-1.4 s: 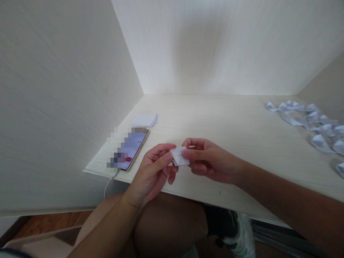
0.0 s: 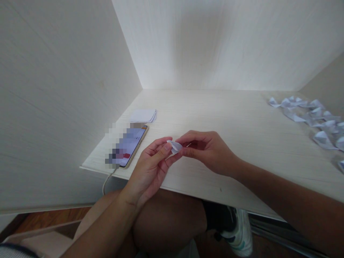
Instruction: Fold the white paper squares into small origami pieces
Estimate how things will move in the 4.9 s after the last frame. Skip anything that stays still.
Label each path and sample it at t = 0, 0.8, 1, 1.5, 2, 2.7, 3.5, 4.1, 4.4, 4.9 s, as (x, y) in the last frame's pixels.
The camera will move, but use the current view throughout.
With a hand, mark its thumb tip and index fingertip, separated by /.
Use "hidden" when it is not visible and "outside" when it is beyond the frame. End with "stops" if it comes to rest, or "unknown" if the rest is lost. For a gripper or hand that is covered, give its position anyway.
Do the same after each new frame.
small folded white paper: (175, 147) (175, 146) (174, 145) (177, 148) (177, 150) (178, 149) (176, 156) stops
left hand: (173, 142)/(170, 138) (172, 145)/(172, 142) (171, 146)/(171, 143) (172, 148)/(172, 145) (174, 151)/(171, 147) (174, 153)/(172, 146) (176, 159)/(171, 150) stops
right hand: (177, 152)/(174, 145) (175, 149)/(175, 147) (177, 147)/(176, 145) (181, 144)/(180, 144) (182, 148)/(180, 144) (182, 152)/(180, 143) (180, 157)/(179, 150) (178, 162)/(177, 153) (178, 158)/(176, 153) (179, 155)/(177, 154)

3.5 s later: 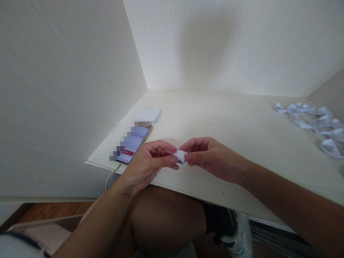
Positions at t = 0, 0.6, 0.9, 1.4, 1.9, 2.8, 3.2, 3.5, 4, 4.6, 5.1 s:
small folded white paper: (180, 156) (179, 157) (179, 157) (180, 156) (181, 153) (180, 151) (180, 151) (181, 150) (183, 150) (185, 149) (186, 149)
left hand: (180, 159)/(175, 150) (180, 160)/(177, 149) (180, 160)/(175, 152) (180, 159)/(176, 151) (180, 155)/(177, 148) (182, 153)/(177, 146) (187, 151)/(178, 147) (183, 147)/(179, 145) (183, 147)/(181, 144) (184, 144)/(186, 145) (184, 145)/(188, 150)
right hand: (184, 157)/(183, 150) (181, 162)/(181, 153) (182, 158)/(180, 153) (182, 155)/(180, 154) (181, 152)/(178, 152) (182, 150)/(179, 151) (180, 149)/(178, 151) (183, 148)/(179, 149) (185, 146)/(182, 152) stops

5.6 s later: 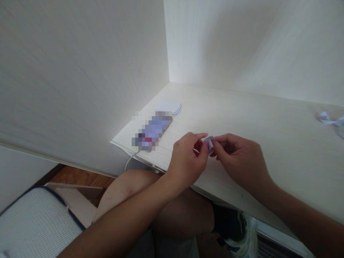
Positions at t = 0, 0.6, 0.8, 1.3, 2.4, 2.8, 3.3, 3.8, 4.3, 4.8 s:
small folded white paper: (209, 144) (208, 143) (209, 141) (211, 147) (204, 151) (202, 145) (204, 144) (206, 143) (206, 141) (207, 140)
left hand: (208, 143)/(210, 137) (214, 144)/(204, 139) (214, 143)/(204, 140) (210, 155)/(210, 155) (200, 153)/(197, 153) (201, 151)/(199, 146) (200, 147)/(205, 147) (205, 147)/(210, 140) (209, 148)/(207, 134) (213, 149)/(209, 134)
right hand: (211, 141)/(208, 145) (214, 140)/(210, 142) (214, 139)/(212, 138) (211, 145)/(207, 140) (209, 155)/(216, 156) (210, 149)/(208, 153) (207, 150)/(204, 148) (207, 150)/(204, 144) (210, 146)/(206, 141) (210, 143)/(206, 140)

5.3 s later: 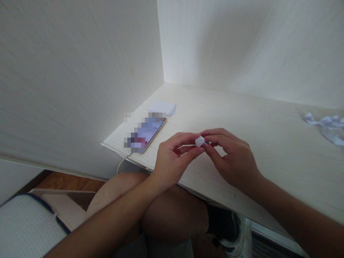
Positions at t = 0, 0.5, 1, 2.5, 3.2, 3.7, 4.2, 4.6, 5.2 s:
small folded white paper: (200, 141) (202, 142) (200, 143) (205, 142) (208, 143) (210, 144) (209, 144) (213, 138) (207, 142)
left hand: (205, 149)/(203, 136) (209, 151)/(204, 136) (208, 151)/(204, 137) (206, 148)/(201, 136) (202, 138)/(201, 150) (206, 138)/(206, 153) (202, 137)/(204, 151) (204, 139)/(206, 149) (209, 144)/(210, 143)
right hand: (204, 143)/(200, 144) (206, 144)/(204, 144) (205, 142)/(207, 141) (205, 147)/(204, 143) (202, 149)/(207, 141) (206, 149)/(203, 140) (206, 150)/(203, 136) (209, 141)/(211, 129) (203, 145)/(207, 142)

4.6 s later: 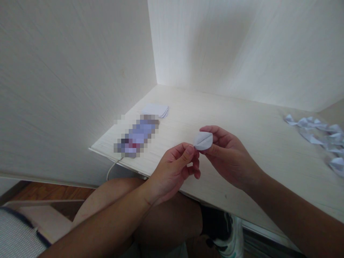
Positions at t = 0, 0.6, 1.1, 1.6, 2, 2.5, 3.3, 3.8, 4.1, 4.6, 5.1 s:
small folded white paper: (203, 141) (198, 145) (193, 146) (189, 151) (191, 144) (191, 142) (192, 145) (191, 145) (190, 147) (188, 141) (189, 153)
left hand: (195, 142)/(197, 152) (199, 147)/(201, 145) (197, 150)/(195, 143) (191, 148)/(189, 147) (192, 154)/(191, 152) (186, 148)/(190, 148) (191, 149)/(191, 149) (190, 149)/(188, 150) (191, 149)/(182, 146) (187, 145)/(182, 138) (188, 154)/(193, 150)
right hand: (199, 144)/(201, 132) (194, 148)/(198, 144) (192, 143)/(195, 148) (192, 153)/(187, 148) (195, 148)/(189, 150) (196, 146)/(192, 147) (196, 146)/(196, 150) (192, 146)/(197, 147) (194, 145)/(201, 147) (194, 144)/(195, 142) (194, 151)/(193, 153)

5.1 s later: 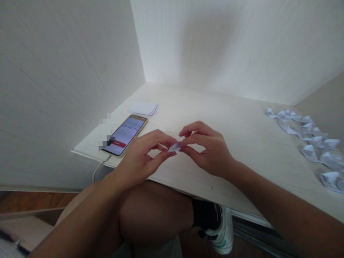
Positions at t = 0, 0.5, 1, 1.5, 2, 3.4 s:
small folded white paper: (175, 148) (173, 149) (172, 152) (172, 157) (173, 162) (173, 156)
left hand: (173, 148)/(178, 145) (171, 149)/(176, 145) (173, 154)/(174, 151) (171, 158)/(171, 158) (169, 163)/(170, 171) (157, 159)/(170, 163)
right hand: (180, 146)/(178, 147) (179, 151)/(177, 155) (176, 153)/(175, 154) (175, 157)/(175, 160) (176, 162)/(177, 168) (182, 155)/(174, 162)

